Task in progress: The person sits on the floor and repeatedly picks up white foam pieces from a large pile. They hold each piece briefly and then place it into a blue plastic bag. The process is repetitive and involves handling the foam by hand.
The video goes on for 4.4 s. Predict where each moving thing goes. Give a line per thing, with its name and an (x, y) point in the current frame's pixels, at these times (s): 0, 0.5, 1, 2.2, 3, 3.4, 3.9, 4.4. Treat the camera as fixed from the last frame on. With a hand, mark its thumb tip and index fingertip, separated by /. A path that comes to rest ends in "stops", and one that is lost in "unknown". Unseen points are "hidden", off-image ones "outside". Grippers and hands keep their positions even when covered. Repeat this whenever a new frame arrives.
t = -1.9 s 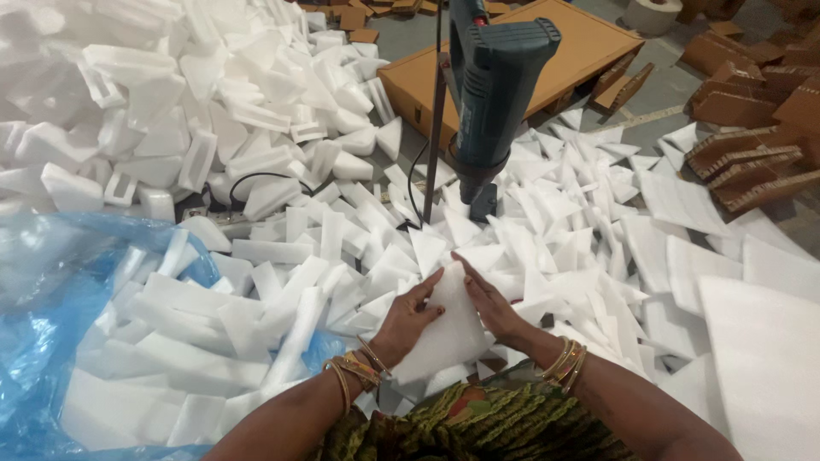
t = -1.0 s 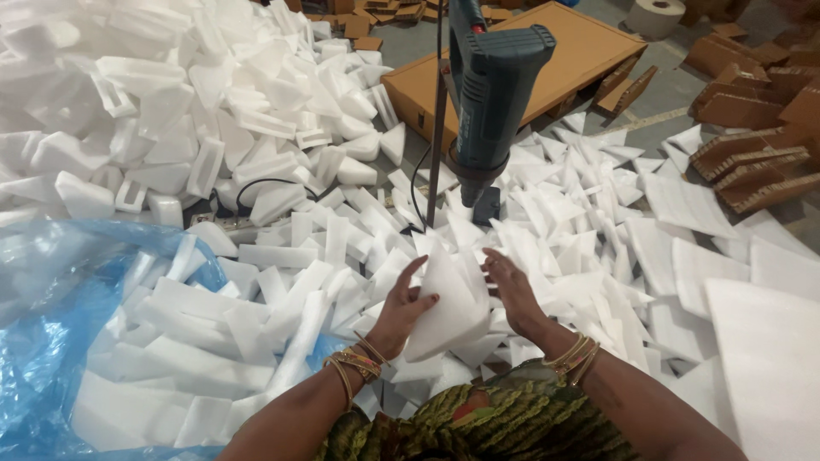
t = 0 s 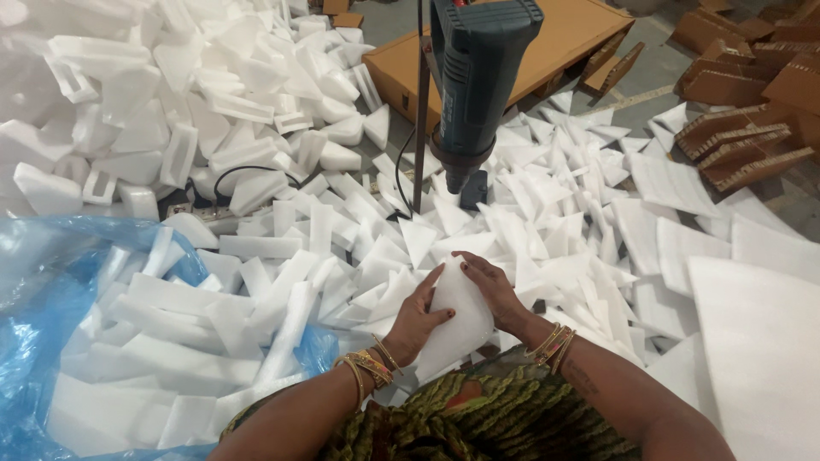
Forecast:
white foam corner piece: (457, 316) (463, 315) (452, 250) (438, 343) (419, 303) (433, 267) hidden hidden
white foam triangle: hidden hidden hidden hidden hidden hidden (414, 318) (378, 261)
left hand: (453, 314)/(444, 264) (458, 319)/(449, 268) (443, 246)/(442, 205) (438, 341)/(441, 290) (415, 303)/(427, 254) (387, 262)/(387, 263) (347, 268)/(337, 274) (290, 315)/(280, 304)
right hand: (465, 266)/(453, 256) (472, 259)/(454, 255) (466, 199)/(451, 199) (456, 252)/(426, 249) (448, 281)/(443, 253) (475, 284)/(482, 251) (450, 314)/(441, 288) (380, 270)/(375, 238)

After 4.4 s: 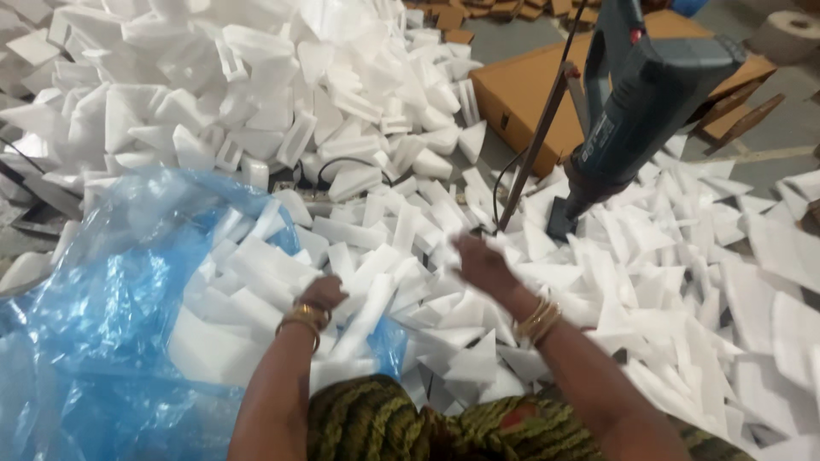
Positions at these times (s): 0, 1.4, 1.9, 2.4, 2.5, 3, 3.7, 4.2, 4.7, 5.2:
white foam strip: hidden (495, 322) (498, 335) (501, 342) (503, 339) (512, 329) (519, 306) (529, 258) (506, 319) (457, 299)
white foam triangle: (448, 260) (535, 293) (547, 319) (539, 302) (540, 302) (541, 298) (546, 277) (556, 239) (534, 290) (473, 312)
left hand: (352, 293)/(343, 281) (501, 300)/(497, 289) (492, 307)/(495, 301) (495, 313)/(497, 281) (495, 310)/(497, 275) (507, 304)/(506, 265) (506, 268)/(515, 246) (532, 235)/(528, 204) (498, 285)/(499, 256) (445, 264)/(434, 242)
right hand: (449, 269)/(451, 238) (551, 297)/(540, 294) (559, 311)/(547, 306) (552, 311)/(541, 280) (551, 310)/(534, 276) (552, 303)/(538, 271) (556, 279)/(544, 251) (567, 236)/(556, 210) (541, 288)/(529, 255) (501, 306)/(493, 298)

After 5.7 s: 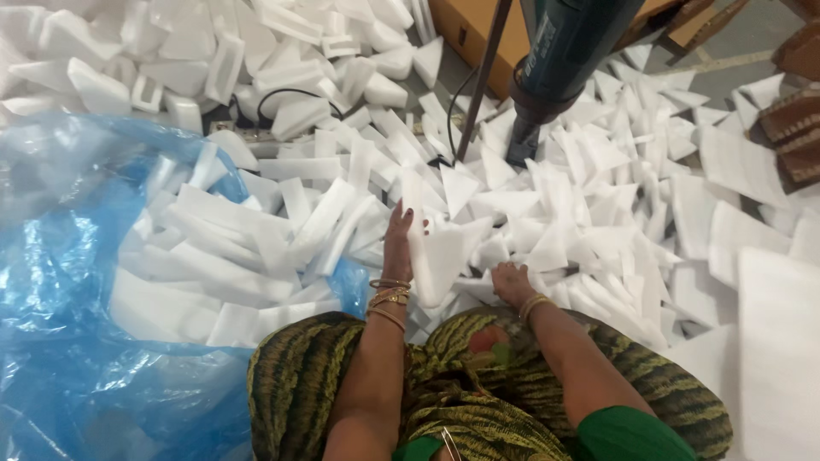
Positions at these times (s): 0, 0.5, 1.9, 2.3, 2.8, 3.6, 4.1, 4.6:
white foam strip: (418, 241) (429, 253) (486, 269) (496, 205) (488, 255) (451, 249) (459, 281) (479, 240)
white foam triangle: (442, 259) (447, 267) (514, 293) (523, 229) (514, 277) (480, 273) hidden hidden
white foam triangle: hidden (505, 271) (516, 241) (528, 182) (514, 225) (482, 220) hidden hidden
left hand: (411, 213)/(407, 198) (426, 222)/(416, 206) (484, 234)/(479, 208) (488, 156)/(500, 148) (478, 214)/(478, 190) (446, 209)/(443, 183) (463, 237)/(483, 225) (422, 233)/(436, 228)
right hand: (495, 291)/(494, 274) (518, 274)/(509, 252) (527, 245)/(516, 214) (537, 176)/(526, 152) (522, 223)/(510, 194) (514, 204)/(499, 188) (507, 221)/(481, 216) (536, 205)/(533, 183)

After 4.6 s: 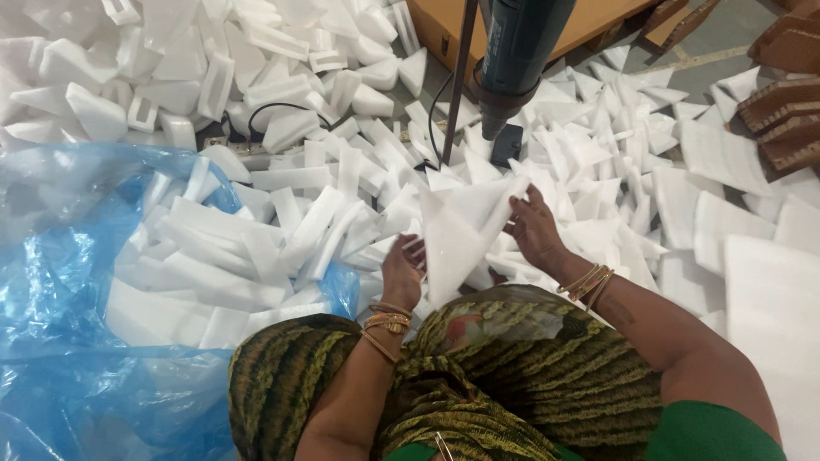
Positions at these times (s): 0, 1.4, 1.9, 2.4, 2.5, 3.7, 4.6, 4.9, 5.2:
white foam strip: (461, 237) (485, 254) (467, 182) (483, 239) (483, 245) (488, 270) (453, 247) (475, 257) (484, 263)
left hand: (405, 232)/(420, 227) (480, 253)/(469, 208) (460, 173)/(457, 132) (478, 234)/(469, 193) (480, 242)/(472, 200) (484, 278)/(482, 226) (437, 237)/(424, 208) (467, 247)/(456, 217) (480, 264)/(469, 221)
right hand: (512, 199)/(510, 179) (490, 200)/(472, 198) (481, 127)/(468, 131) (488, 182)/(469, 179) (489, 189)/(468, 185) (512, 187)/(478, 185) (483, 235)/(479, 201) (496, 218)/(485, 204) (493, 221)/(484, 210)

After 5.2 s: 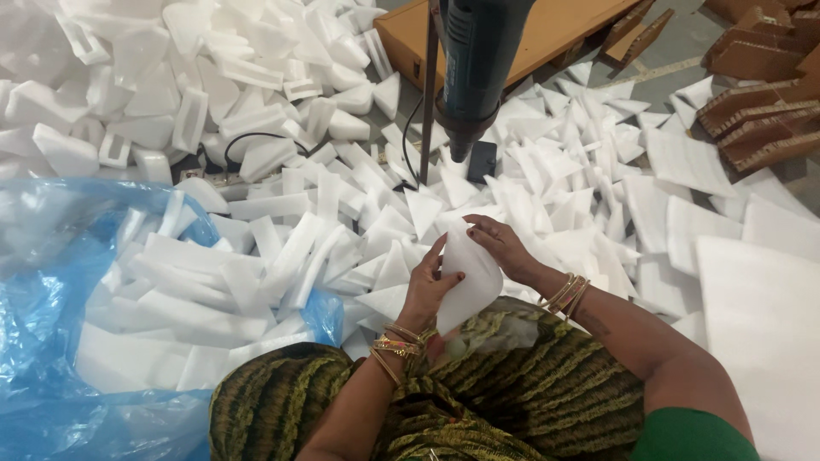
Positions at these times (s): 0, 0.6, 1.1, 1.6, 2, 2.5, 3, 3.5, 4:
white foam strip: (466, 275) (449, 227) (442, 203) (471, 276) (472, 289) (456, 278) (448, 240) (456, 229) (317, 33)
left hand: (462, 276)/(449, 234) (444, 220)/(438, 184) (439, 191)/(433, 157) (470, 270)/(462, 228) (472, 284)/(469, 239) (456, 275)/(461, 229) (408, 240)/(393, 223) (412, 239)/(403, 214) (286, 134)/(285, 104)
right hand: (473, 233)/(463, 222) (464, 180)/(451, 178) (461, 160)/(447, 161) (477, 227)/(462, 209) (483, 220)/(460, 208) (481, 256)/(465, 225) (492, 256)/(494, 225) (500, 247)/(506, 225) (500, 301)/(488, 285)

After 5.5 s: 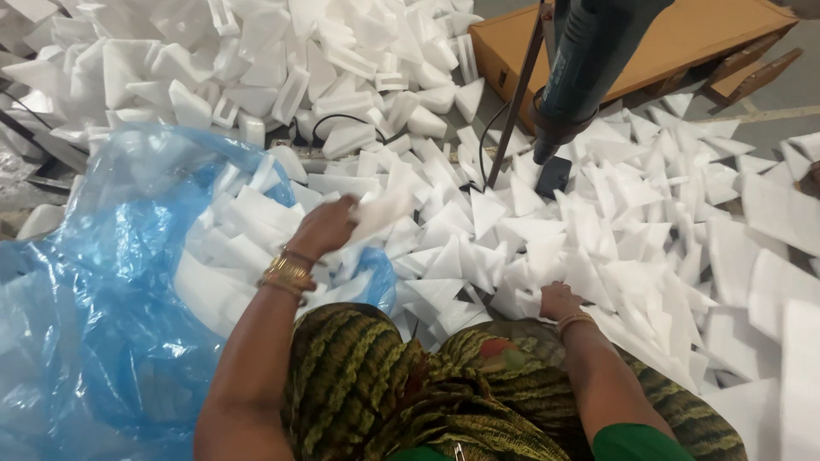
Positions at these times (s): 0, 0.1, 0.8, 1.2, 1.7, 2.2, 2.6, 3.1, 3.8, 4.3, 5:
white foam strip: (381, 214) (392, 196) (446, 280) (470, 279) (465, 277) (480, 284) (482, 284) (507, 263) (507, 259) (482, 281) (437, 262)
white foam triangle: hidden hidden (491, 239) (503, 249) (506, 245) (511, 253) (512, 253) (532, 234) (534, 225) (507, 248) (464, 272)
left hand: (354, 223)/(354, 205) (369, 207)/(374, 181) (444, 244)/(433, 234) (470, 249)/(466, 229) (464, 245)/(463, 227) (480, 256)/(476, 219) (481, 255)/(478, 219) (495, 223)/(501, 199) (497, 216)/(503, 191) (473, 244)/(474, 217) (431, 236)/(423, 222)
right hand: (541, 313)/(543, 295) (543, 309)/(543, 296) (504, 234)/(505, 242) (509, 246)/(501, 238) (526, 250)/(528, 242) (519, 246)/(508, 229) (517, 249)/(507, 224) (537, 227)/(529, 208) (543, 217)/(534, 198) (510, 241)/(501, 217) (514, 263)/(512, 245)

